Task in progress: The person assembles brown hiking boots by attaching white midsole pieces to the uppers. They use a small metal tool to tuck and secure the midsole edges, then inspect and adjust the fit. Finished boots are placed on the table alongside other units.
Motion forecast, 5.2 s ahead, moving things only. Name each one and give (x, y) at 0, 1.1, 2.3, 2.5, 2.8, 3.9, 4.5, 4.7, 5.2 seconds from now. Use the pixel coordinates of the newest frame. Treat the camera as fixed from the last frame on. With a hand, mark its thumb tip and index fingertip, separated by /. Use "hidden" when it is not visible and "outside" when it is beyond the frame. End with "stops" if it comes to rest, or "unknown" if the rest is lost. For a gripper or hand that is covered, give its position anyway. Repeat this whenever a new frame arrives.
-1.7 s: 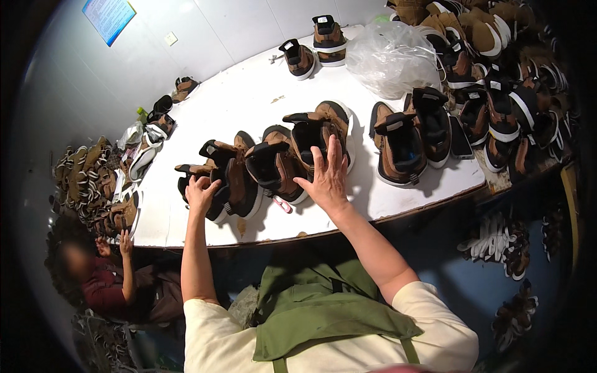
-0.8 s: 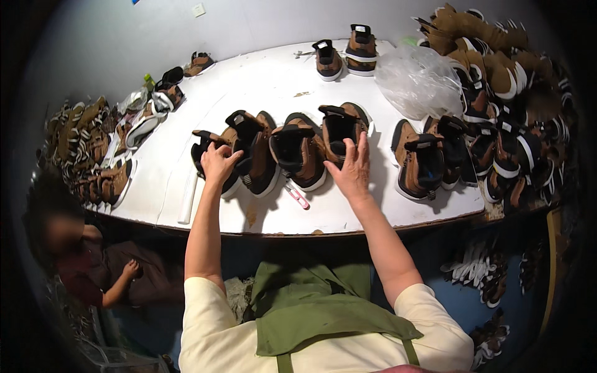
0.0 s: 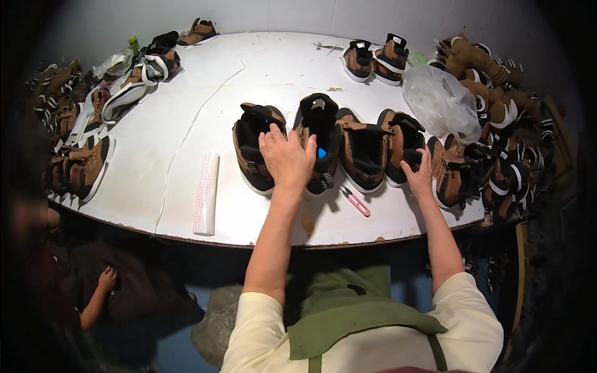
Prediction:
left hand: (312, 137)/(292, 135) (327, 141)/(306, 135) (313, 136)/(291, 136) (313, 135)/(291, 134) (311, 134)/(289, 134) (312, 137)/(291, 136) (312, 138)/(294, 139) (280, 139)/(269, 130) (265, 162)/(244, 144)

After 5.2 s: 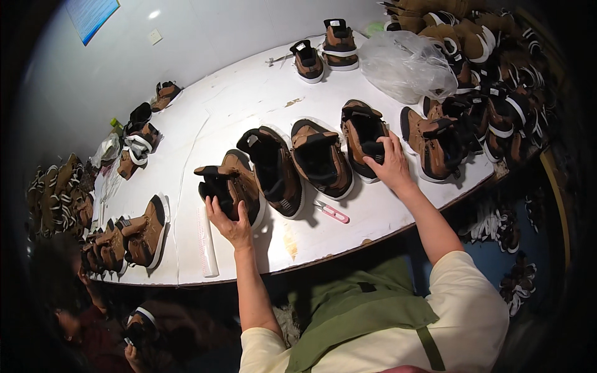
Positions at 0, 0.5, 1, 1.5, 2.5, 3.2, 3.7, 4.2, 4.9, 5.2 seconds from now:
left hand: (241, 202)/(215, 196) (242, 208)/(211, 200) (235, 204)/(212, 195) (231, 201)/(210, 192) (226, 218)/(207, 202) (233, 211)/(218, 194) (230, 212)/(215, 196) (227, 214)/(206, 190) (234, 211)/(215, 193) (229, 213)/(217, 201)

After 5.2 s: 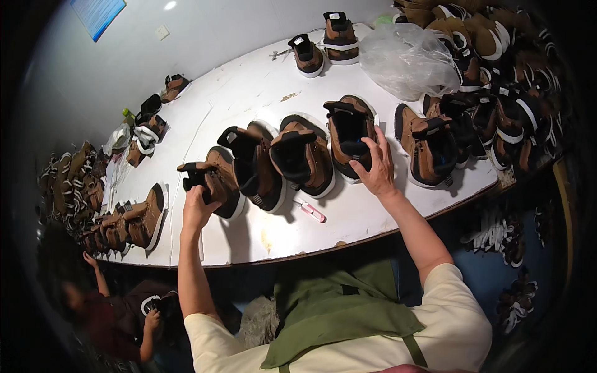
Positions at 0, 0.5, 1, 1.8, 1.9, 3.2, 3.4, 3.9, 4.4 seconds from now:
brown hiking boot with white sole: (215, 182) (187, 93) (273, 25) (296, 37) (296, 38) (291, 30) (293, 31) (301, 40) (302, 42)
left hand: (216, 205)/(205, 193) (183, 120)/(170, 109) (272, 29)/(261, 21) (295, 35)/(288, 28) (295, 35)/(288, 28) (290, 19)/(285, 14) (291, 21)/(286, 15) (301, 34)/(297, 26) (301, 40)/(301, 33)
right hand: (351, 161)/(365, 136) (357, 164)/(364, 144) (353, 189)/(359, 166) (362, 175)/(363, 160) (362, 175)/(363, 160) (384, 193)/(393, 164) (373, 195)/(384, 170) (364, 200)/(375, 182) (362, 197)/(373, 180)

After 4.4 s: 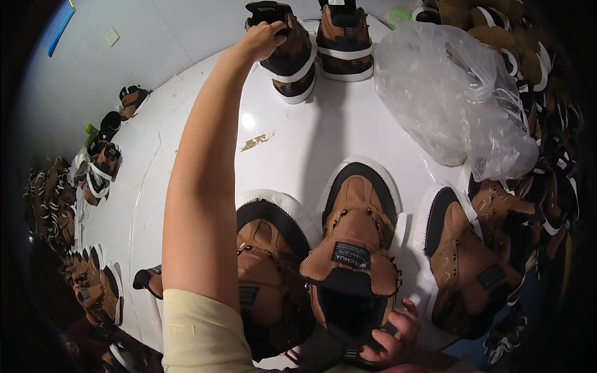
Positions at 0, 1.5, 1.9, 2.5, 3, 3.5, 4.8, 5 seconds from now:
brown hiking boot with blue insole: (466, 264) (466, 264) (466, 264) (466, 264) (466, 264) (466, 264) (437, 294) (420, 282)
brown hiking boot with black lining: (504, 216) (504, 216) (504, 216) (504, 216) (504, 216) (504, 216) (496, 277) (481, 251)
left hand: (283, 38)/(283, 28) (244, 119)/(261, 75) (160, 345)/(143, 332) (203, 330)/(181, 314) (205, 337)/(180, 320) (208, 342)/(186, 325) outside/(456, 368) (422, 354)/(429, 354)
right hand: (355, 349)/(376, 332) (349, 331)/(364, 310) (391, 339)/(408, 330) (462, 336)/(483, 324) (457, 329)/(480, 315) (459, 324)/(486, 311) (515, 293)/(523, 278) (504, 265)/(509, 251)

